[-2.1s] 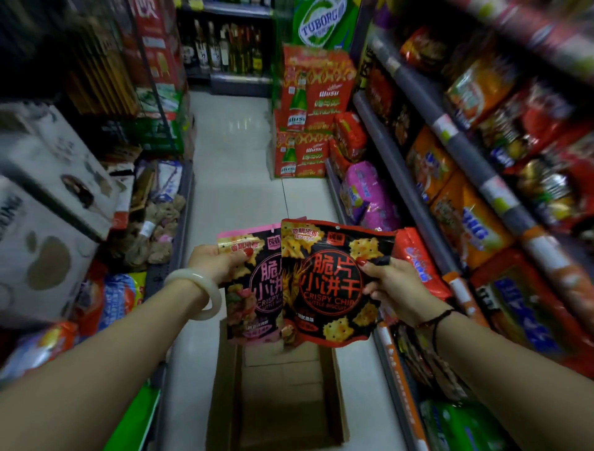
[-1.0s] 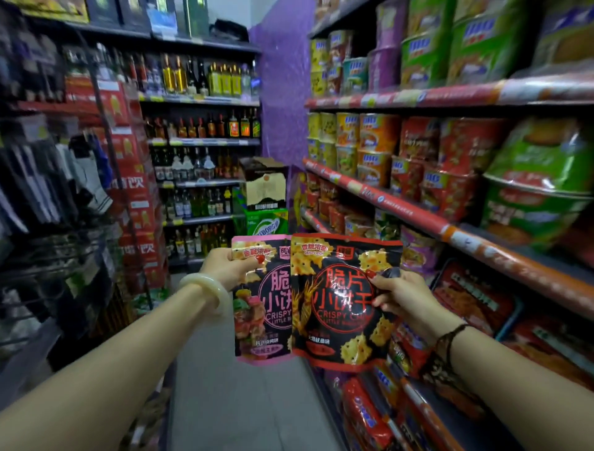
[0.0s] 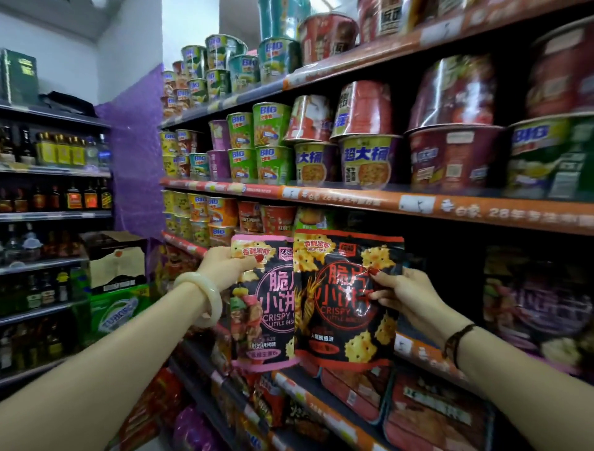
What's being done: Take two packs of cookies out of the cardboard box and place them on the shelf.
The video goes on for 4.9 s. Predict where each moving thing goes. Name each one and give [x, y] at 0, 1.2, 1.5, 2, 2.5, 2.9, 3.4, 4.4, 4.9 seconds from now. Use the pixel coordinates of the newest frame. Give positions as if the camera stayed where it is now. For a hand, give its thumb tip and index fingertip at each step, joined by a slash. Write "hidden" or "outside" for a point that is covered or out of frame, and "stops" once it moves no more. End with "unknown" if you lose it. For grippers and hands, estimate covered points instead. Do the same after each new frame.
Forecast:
pink and black biscuit pack: [265, 301] [488, 312] [506, 310] [515, 318] [508, 314] [515, 311] [504, 307] [499, 308] [499, 308]
red and black biscuit pack: [347, 299] outside outside outside outside outside outside outside outside
left hand: [255, 259]/[254, 269] [497, 254]/[500, 262] [511, 257]/[515, 264] [540, 303]/[526, 295] [522, 331]/[504, 320] [523, 327]/[513, 315] [511, 324]/[503, 313] [479, 332]/[469, 341] [348, 376]/[347, 379]
right hand: [371, 272]/[371, 274] outside outside outside outside outside outside outside [420, 385]/[425, 389]

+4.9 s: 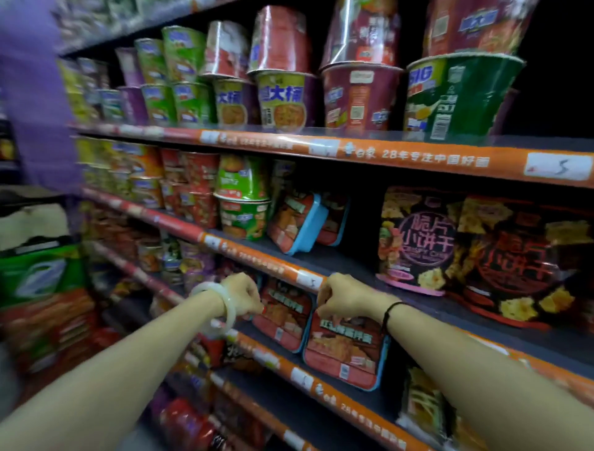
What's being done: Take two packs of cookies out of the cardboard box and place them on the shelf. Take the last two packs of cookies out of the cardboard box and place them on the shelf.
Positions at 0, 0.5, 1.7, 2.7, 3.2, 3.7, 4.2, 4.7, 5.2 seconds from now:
left hand: [259, 309]/[256, 311] [127, 427]/[119, 430] outside outside outside outside outside outside outside
right hand: [320, 311]/[325, 315] [187, 402]/[195, 401] outside outside outside outside outside outside outside

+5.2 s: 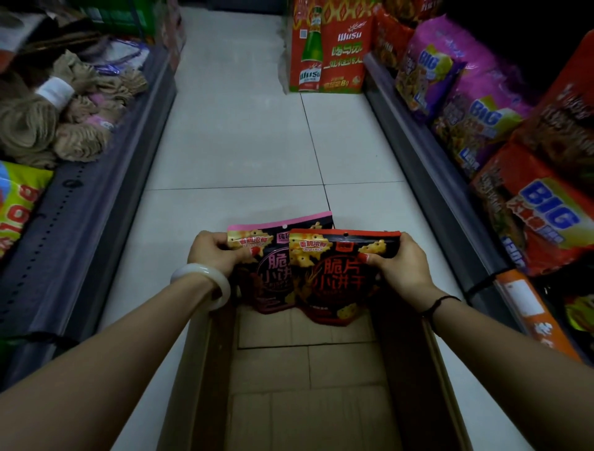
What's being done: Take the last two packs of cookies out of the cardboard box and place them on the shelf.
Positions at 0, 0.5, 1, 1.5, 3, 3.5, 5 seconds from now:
pink and black biscuit pack: [270, 264] [270, 262] [262, 238] outside hidden hidden hidden
red and black biscuit pack: [341, 275] [337, 275] [364, 252] [495, 2] hidden hidden hidden
left hand: [255, 253]/[252, 247] [248, 240]/[255, 234] [243, 196]/[248, 183] unknown
right hand: [364, 255]/[379, 241] [368, 254]/[366, 250] [412, 222]/[410, 216] outside unknown

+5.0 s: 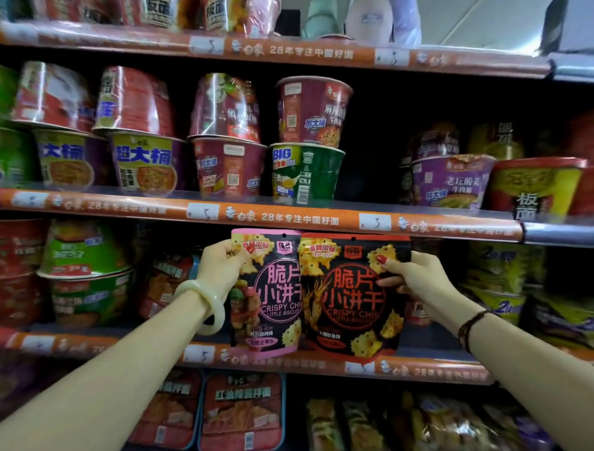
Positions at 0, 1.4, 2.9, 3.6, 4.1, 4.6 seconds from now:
pink and black biscuit pack: [266, 293] [279, 291] [283, 287] [294, 289] stops
red and black biscuit pack: [354, 296] [354, 293] [362, 293] [371, 296] stops
left hand: [247, 249]/[252, 256] [278, 301]/[262, 296] [290, 326]/[257, 293] [298, 329]/[268, 297] stops
right hand: [383, 260]/[383, 262] [367, 312]/[380, 297] [364, 327]/[389, 304] [374, 331]/[402, 311] [333, 349]/[340, 325] [324, 357]/[328, 336]

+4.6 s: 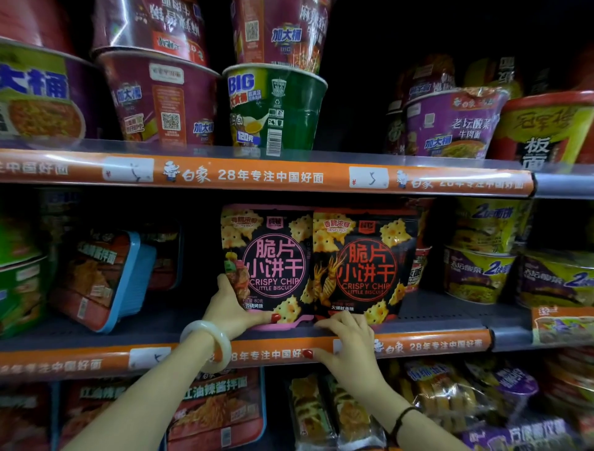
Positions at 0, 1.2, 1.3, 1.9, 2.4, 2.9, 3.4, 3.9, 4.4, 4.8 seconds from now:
left hand: [276, 313]/[237, 278] [277, 313]/[221, 258] [273, 314]/[220, 260] [325, 343]/[317, 305] [326, 343]/[317, 314] [325, 340]/[319, 314] [328, 337]/[321, 316] [343, 342]/[335, 330] [336, 432]/[325, 411] [327, 444]/[321, 417]
right hand: [309, 342]/[312, 318] [310, 343]/[313, 320] [315, 339]/[316, 319] [365, 316]/[379, 297] [350, 313]/[391, 268] [339, 311]/[382, 273] [353, 314]/[391, 274] [374, 333]/[379, 323] [370, 426]/[366, 417] [360, 438]/[349, 416]

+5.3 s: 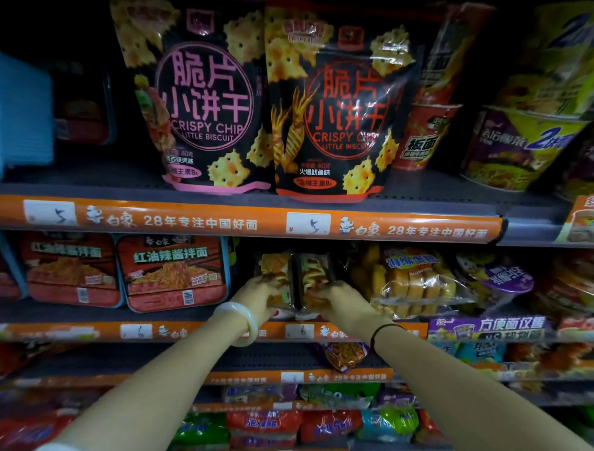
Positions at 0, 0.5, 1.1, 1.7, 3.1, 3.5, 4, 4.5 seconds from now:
left hand: [275, 303]/[284, 279] [285, 313]/[288, 300] [340, 315]/[340, 300] [399, 308]/[389, 294] [383, 296]/[361, 263] [383, 296]/[362, 262] [393, 297]/[381, 281] [319, 347]/[312, 342]
right hand: [325, 310]/[309, 290] [336, 315]/[325, 293] [389, 328]/[380, 303] [472, 315]/[459, 306] [438, 296]/[436, 282] [444, 298]/[436, 290] [455, 282]/[451, 277] [367, 332]/[366, 318]

